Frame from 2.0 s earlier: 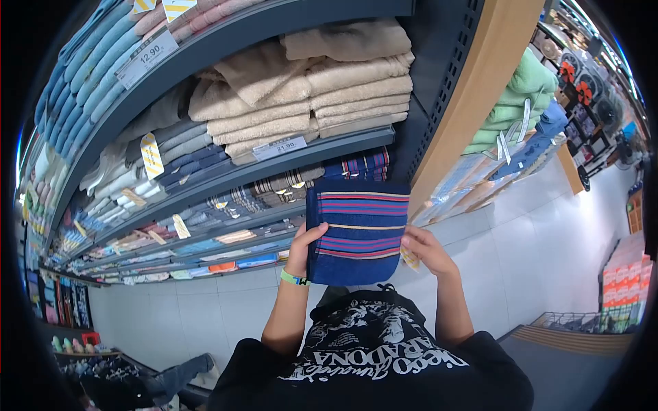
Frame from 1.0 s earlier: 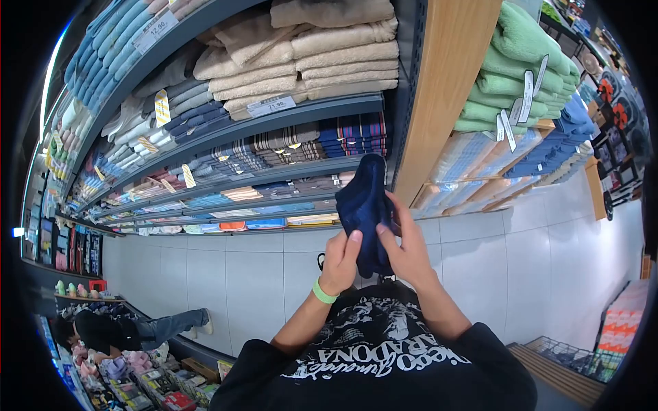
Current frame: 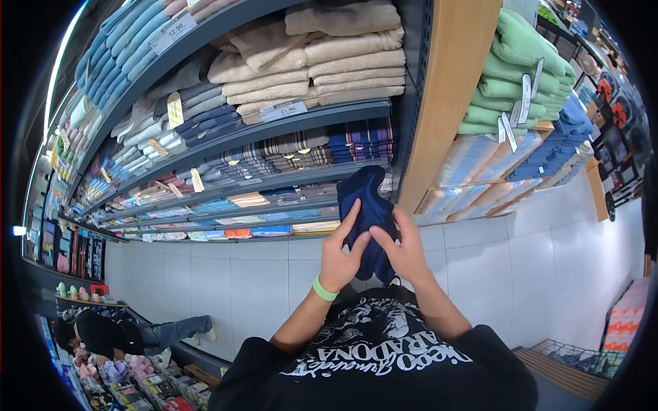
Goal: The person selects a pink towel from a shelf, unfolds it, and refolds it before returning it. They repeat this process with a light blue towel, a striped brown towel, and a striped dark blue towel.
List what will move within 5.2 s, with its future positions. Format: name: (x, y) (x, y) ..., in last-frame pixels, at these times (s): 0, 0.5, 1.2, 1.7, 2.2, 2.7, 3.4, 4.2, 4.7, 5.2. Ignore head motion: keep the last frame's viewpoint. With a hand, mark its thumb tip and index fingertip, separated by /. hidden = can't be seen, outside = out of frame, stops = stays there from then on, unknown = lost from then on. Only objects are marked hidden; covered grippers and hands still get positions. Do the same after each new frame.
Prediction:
dark blue striped towel: (368, 214) (363, 219) (373, 247) (361, 208) (362, 207) (354, 211) (368, 205) (364, 207) (358, 215) (367, 206)
left hand: (368, 235)/(358, 202) (352, 228)/(342, 201) (360, 251)/(355, 213) (364, 224)/(356, 214) (364, 229)/(360, 210) (300, 201)/(298, 204) (354, 223)/(350, 202) (349, 231)/(347, 210) (331, 214)/(327, 206) (355, 221)/(351, 210)
right hand: (374, 231)/(379, 204) (381, 218)/(386, 204) (377, 244)/(376, 228) (387, 230)/(384, 205) (370, 216)/(370, 200) (408, 192)/(406, 190) (367, 221)/(367, 214) (355, 228)/(359, 222) (373, 214)/(380, 212) (366, 216)/(368, 212)

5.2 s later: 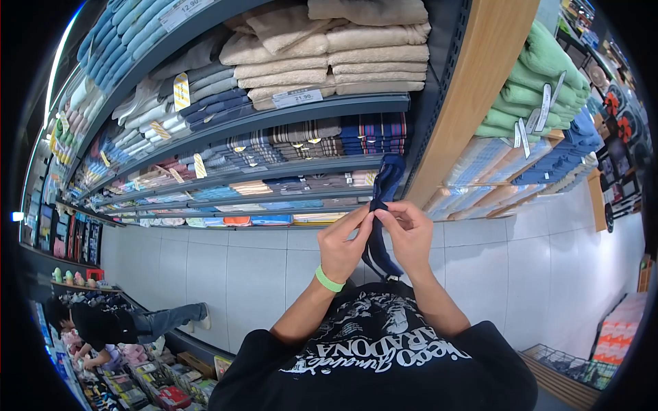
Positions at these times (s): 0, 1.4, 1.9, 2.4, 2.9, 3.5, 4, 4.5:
dark blue striped towel: (382, 201) (376, 210) (381, 201) (377, 204) (375, 227) (376, 244) (364, 242) (368, 243)
left hand: (369, 217)/(367, 205) (354, 210)/(349, 202) (365, 220)/(361, 208) (367, 228)/(360, 214) (349, 227)/(345, 218) (330, 222)/(328, 208) (333, 218)/(334, 205) (369, 246)/(382, 231)
right hand: (381, 213)/(383, 208) (394, 206)/(398, 200) (376, 217)/(378, 210) (379, 224)/(374, 215) (399, 215)/(411, 179) (408, 219)/(405, 214) (367, 243)/(366, 225) (365, 215)/(360, 198)

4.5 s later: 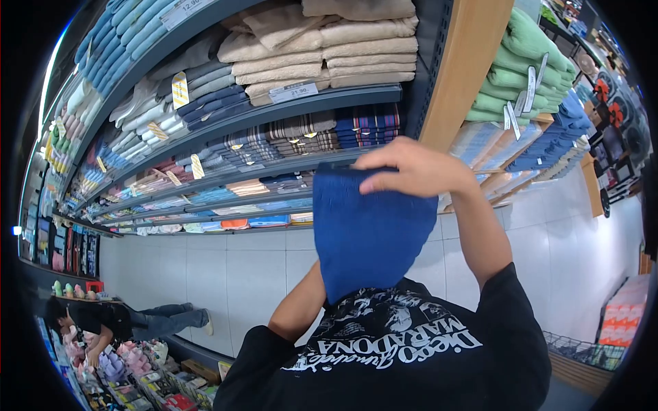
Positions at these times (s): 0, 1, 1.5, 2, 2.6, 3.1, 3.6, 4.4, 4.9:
dark blue striped towel: (370, 226) (367, 214) (389, 198) (398, 193) (411, 213) (403, 219) (398, 225) (386, 224) (389, 232)
left hand: (371, 232)/(382, 217) (364, 223)/(370, 206) (349, 232)/(345, 222) (371, 242)/(366, 229) (366, 246)/(355, 222) (377, 260)/(387, 230) (385, 252)/(388, 230) (384, 237)/(388, 217) (371, 223)/(385, 211)
right hand: (366, 193)/(360, 179) (378, 171)/(376, 159) (408, 161)/(404, 148) (420, 160)/(417, 146) (429, 168)/(423, 154) (404, 166)/(396, 160) (403, 203)/(398, 195) (396, 229)/(394, 215) (394, 221)/(398, 215)

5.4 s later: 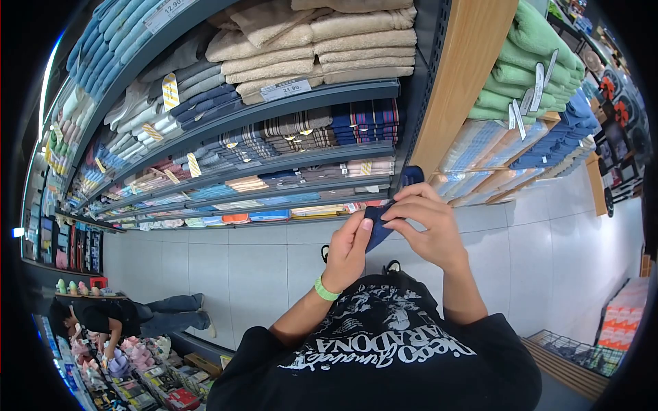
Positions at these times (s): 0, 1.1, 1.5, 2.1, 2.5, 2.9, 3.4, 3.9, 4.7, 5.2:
dark blue striped towel: (385, 218) (387, 237) (397, 246) (371, 230) (371, 238) (374, 212) (375, 236) (370, 225) (370, 215) (374, 224)
left hand: (367, 221)/(376, 215) (380, 237)/(377, 221) (381, 258)/(385, 247) (342, 208)/(348, 206) (354, 220)/(353, 209) (344, 222)/(348, 221) (349, 220)/(350, 207) (338, 214)/(338, 197) (339, 212)/(348, 209) (346, 224)/(353, 218)
right hand: (389, 227)/(391, 216) (386, 226)/(390, 213) (402, 179)/(391, 189) (393, 219)/(386, 212) (392, 222)/(387, 213) (397, 213)/(396, 206) (405, 201)/(397, 196) (398, 207)/(394, 196) (391, 221)/(391, 203) (404, 213)/(398, 201)

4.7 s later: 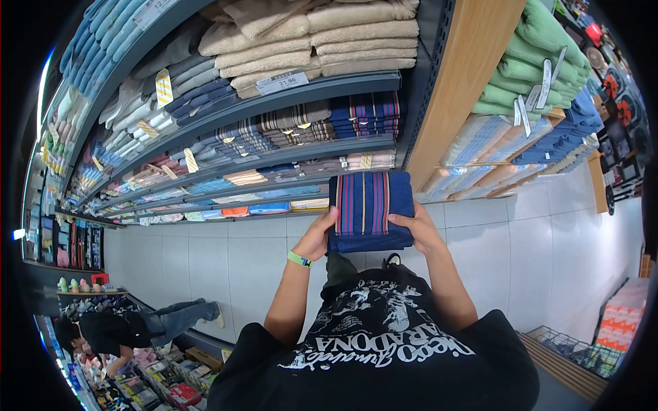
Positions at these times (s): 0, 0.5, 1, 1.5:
left hand: (338, 209)/(348, 205) (345, 221)/(352, 214) (333, 211)/(328, 193) (351, 217)/(347, 206)
right hand: (391, 217)/(392, 198) (404, 210)/(398, 197) (394, 230)/(390, 208) (395, 237)/(393, 213)

